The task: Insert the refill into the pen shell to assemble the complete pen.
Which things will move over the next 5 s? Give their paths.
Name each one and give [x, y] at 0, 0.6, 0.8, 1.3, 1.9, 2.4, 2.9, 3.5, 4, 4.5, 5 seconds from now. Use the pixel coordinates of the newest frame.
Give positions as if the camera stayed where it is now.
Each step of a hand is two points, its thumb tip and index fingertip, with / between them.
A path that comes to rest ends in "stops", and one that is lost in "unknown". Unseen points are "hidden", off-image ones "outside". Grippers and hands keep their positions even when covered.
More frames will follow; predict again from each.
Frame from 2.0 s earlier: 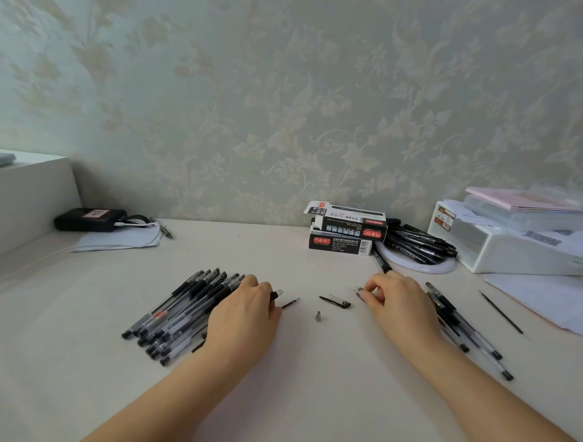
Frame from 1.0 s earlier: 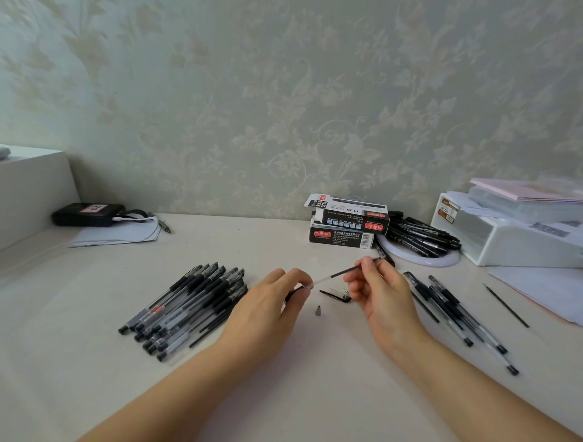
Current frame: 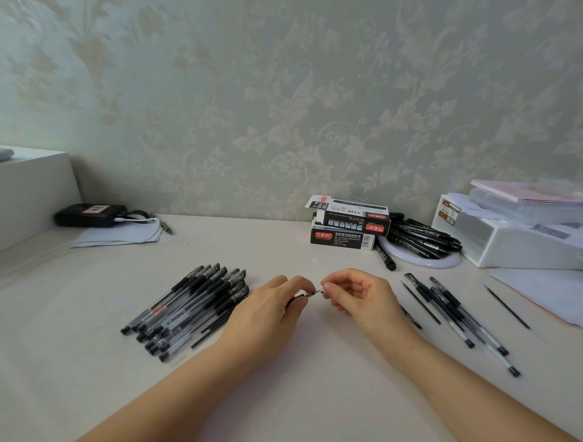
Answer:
clear pen barrel with black grip: [292, 300] [297, 298] [299, 298] [297, 299] [297, 297] [284, 290] [289, 297] [288, 295] [294, 303] [270, 271] hidden
small metal pen tip cone: [325, 293] [315, 297] [321, 296] [316, 295] [317, 295] [307, 283] [310, 296] [311, 293] hidden hidden hidden
clear pen cap with black clip: hidden hidden hidden hidden hidden [336, 296] [327, 290] [328, 292] [319, 301] [289, 264] hidden
left hand: [306, 293]/[316, 288] [308, 298]/[314, 299] [311, 299]/[316, 297] [310, 300]/[313, 296] [310, 296]/[315, 296] [296, 285]/[300, 286] [301, 294]/[307, 294] [303, 295]/[306, 294] [311, 306]/[309, 302] [277, 268]/[270, 266] [212, 268]/[214, 267]
right hand: [324, 288]/[320, 285] [315, 291]/[315, 301] [322, 276]/[320, 308] [316, 283]/[314, 299] [317, 287]/[320, 302] [329, 292]/[332, 283] [317, 292]/[313, 287] [318, 295]/[324, 291] [310, 304]/[313, 300] [328, 273]/[326, 272] [330, 276]/[325, 281]

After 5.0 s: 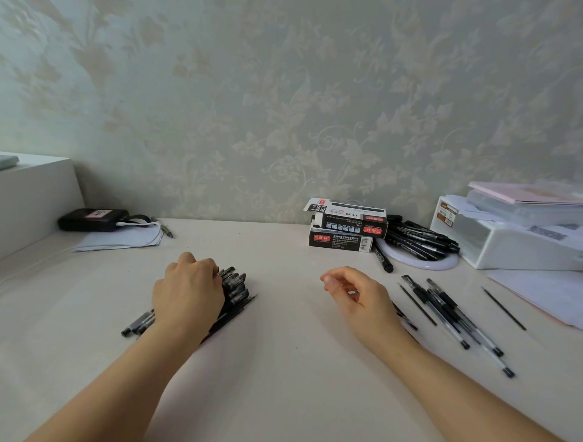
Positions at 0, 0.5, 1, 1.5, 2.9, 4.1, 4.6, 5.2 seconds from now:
clear pen barrel with black grip: [437, 314] [424, 300] [413, 289] [385, 255] [287, 299] [297, 295] [297, 294] [288, 289]
clear pen cap with black clip: [408, 282] [406, 282] [403, 282] [372, 238] [317, 299] hidden hidden [319, 305]
small metal pen tip cone: hidden hidden hidden hidden [297, 296] [309, 297] [312, 294] [314, 295]
left hand: [211, 271]/[213, 270] [320, 313]/[322, 305] [276, 294]/[275, 298] [299, 297]/[298, 301] [304, 301]/[277, 307] [308, 293]/[300, 298] [308, 293]/[300, 298] [297, 286]/[296, 282]
right hand: [326, 278]/[322, 283] [387, 274]/[385, 271] [410, 284]/[421, 283] [378, 247]/[378, 245] [316, 302]/[319, 300] [311, 295]/[311, 293] [309, 296]/[306, 290] [314, 296]/[313, 299]

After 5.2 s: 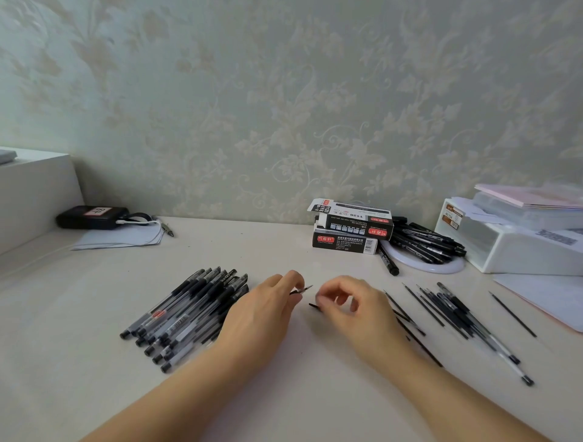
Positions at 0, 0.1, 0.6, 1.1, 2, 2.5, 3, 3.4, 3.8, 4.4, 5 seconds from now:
clear pen barrel with black grip: [294, 293] [294, 294] [301, 289] [302, 290] [257, 275] [245, 294] [254, 303] [264, 286] [301, 300] stops
small metal pen tip cone: [320, 298] [308, 322] stops
thin black ink refill: [307, 289] [307, 290] [317, 281] [340, 273] [366, 295] [366, 300] [366, 300] [366, 300] [366, 300] [366, 300] hidden
thin black ink refill: hidden hidden hidden hidden hidden [256, 309] [261, 303] [265, 299] [316, 297] [350, 275] [325, 284]
left hand: [302, 289]/[301, 284] [300, 289]/[303, 285] [309, 289]/[310, 282] [309, 289]/[312, 283] [261, 276]/[260, 276] [259, 312]/[238, 308] [246, 295]/[244, 302] [252, 281]/[252, 281] [325, 295]/[308, 293] [307, 291]/[301, 296] [311, 295]/[304, 298]
right hand: [319, 300]/[319, 303] [309, 317]/[306, 319] [316, 288]/[314, 290] [367, 259]/[358, 263] [350, 292]/[353, 289] [347, 287]/[343, 290] [343, 289]/[339, 289] [342, 286]/[338, 287] [319, 284]/[316, 285] [384, 256]/[372, 263] [347, 266]/[344, 272]

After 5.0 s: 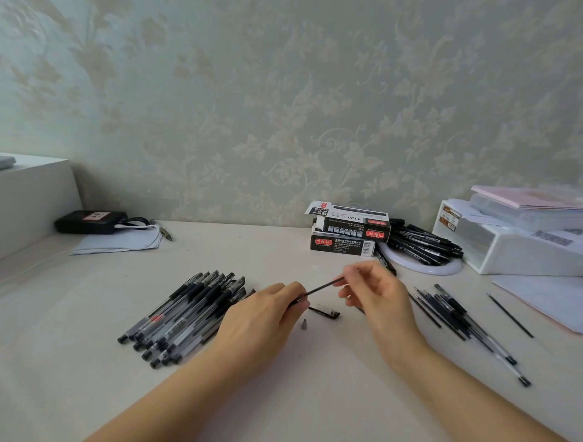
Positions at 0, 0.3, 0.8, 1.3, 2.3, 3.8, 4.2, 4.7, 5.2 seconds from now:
clear pen barrel with black grip: [294, 301] [290, 297] [295, 304] [292, 306] [299, 304] [299, 300] [292, 296] [283, 298] [290, 306]
clear pen cap with black clip: [324, 312] [324, 312] [324, 312] [324, 312] [324, 312] [324, 312] [324, 312] [328, 299] [320, 303]
small metal pen tip cone: [304, 324] [304, 324] [322, 292] [315, 299] [317, 302] [318, 299] [314, 292] [304, 294] hidden
thin black ink refill: [322, 287] [302, 289] [311, 299] hidden hidden hidden hidden hidden hidden
left hand: [307, 297]/[301, 300] [303, 293]/[296, 298] [304, 298]/[310, 295] [311, 304]/[313, 301] [308, 304]/[316, 299] [311, 301]/[313, 300] [304, 297]/[303, 297] [292, 294]/[295, 294] [304, 305]/[308, 304]
right hand: [344, 269]/[340, 274] [306, 306]/[311, 298] [321, 292]/[321, 290] [313, 304]/[312, 295] [319, 288]/[320, 311] [318, 292]/[321, 307] [322, 284]/[322, 292] [323, 301]/[323, 296] [312, 309]/[310, 302]

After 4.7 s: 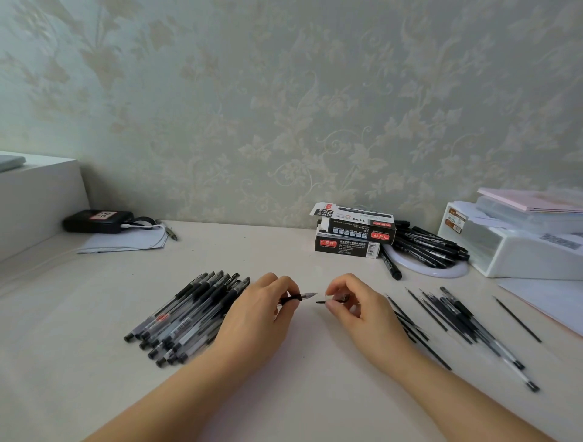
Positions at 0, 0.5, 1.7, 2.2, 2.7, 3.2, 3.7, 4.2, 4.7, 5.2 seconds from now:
clear pen barrel with black grip: [288, 299] [295, 307] [176, 299] [143, 326] hidden hidden hidden hidden hidden hidden
clear pen cap with black clip: [333, 300] [325, 305] [222, 264] hidden hidden hidden hidden hidden hidden hidden
clear pen barrel with black grip: [482, 328] [482, 328] [482, 328] [482, 328] [486, 327] [490, 325] [372, 308] [312, 298] [309, 301] [303, 302]
clear pen cap with black clip: [446, 293] [446, 293] [446, 293] [446, 293] [448, 293] [449, 292] [336, 267] [331, 276] [332, 294] [337, 293]
left hand: [297, 295]/[300, 295] [309, 306]/[313, 305] [210, 264]/[214, 256] [207, 268]/[217, 262] [300, 310]/[309, 311] [298, 312]/[308, 313] [309, 304]/[305, 314] [314, 307]/[323, 296] [318, 301]/[302, 308] [324, 299]/[311, 300]
right hand: [328, 302]/[328, 298] [317, 310]/[315, 303] [323, 294]/[322, 291] [326, 293]/[324, 289] [446, 283]/[447, 283] [460, 297]/[468, 313] [343, 276]/[337, 276] [317, 287]/[317, 277] [315, 290]/[321, 305] [320, 284]/[327, 302]

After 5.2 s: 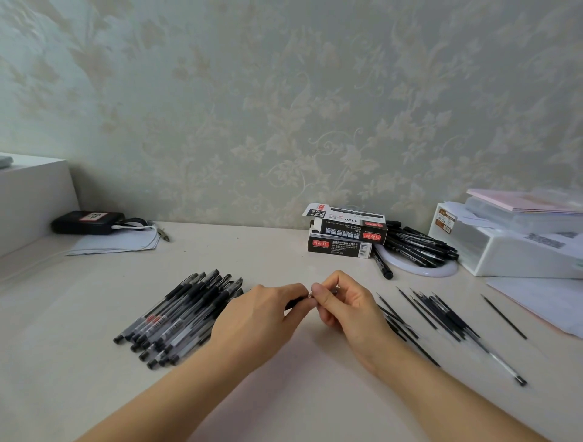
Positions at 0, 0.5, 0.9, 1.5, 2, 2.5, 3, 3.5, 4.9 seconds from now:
clear pen barrel with black grip: [294, 302] [288, 296] [293, 302] [298, 299] [299, 300] [298, 300] [295, 293] [293, 293] [248, 290]
clear pen cap with black clip: [328, 293] [316, 308] [313, 329] stops
small metal pen tip cone: hidden [305, 289] [309, 298] [313, 297] [311, 300] [314, 299] [317, 308] stops
thin black ink refill: hidden hidden hidden hidden hidden hidden [309, 289] [312, 286] [355, 305]
left hand: [315, 298]/[303, 300] [297, 297]/[285, 298] [304, 301]/[297, 303] [302, 296]/[302, 300] [303, 297]/[303, 302] [303, 297]/[303, 303] [295, 295]/[310, 283] [298, 292]/[306, 278] [257, 292]/[243, 300]
right hand: [312, 284]/[319, 302] [311, 313]/[310, 309] [308, 296]/[303, 299] [309, 302]/[307, 296] [309, 292]/[310, 296] [312, 292]/[312, 301] [319, 310]/[313, 307] [319, 284]/[313, 288] [341, 296]/[339, 297]

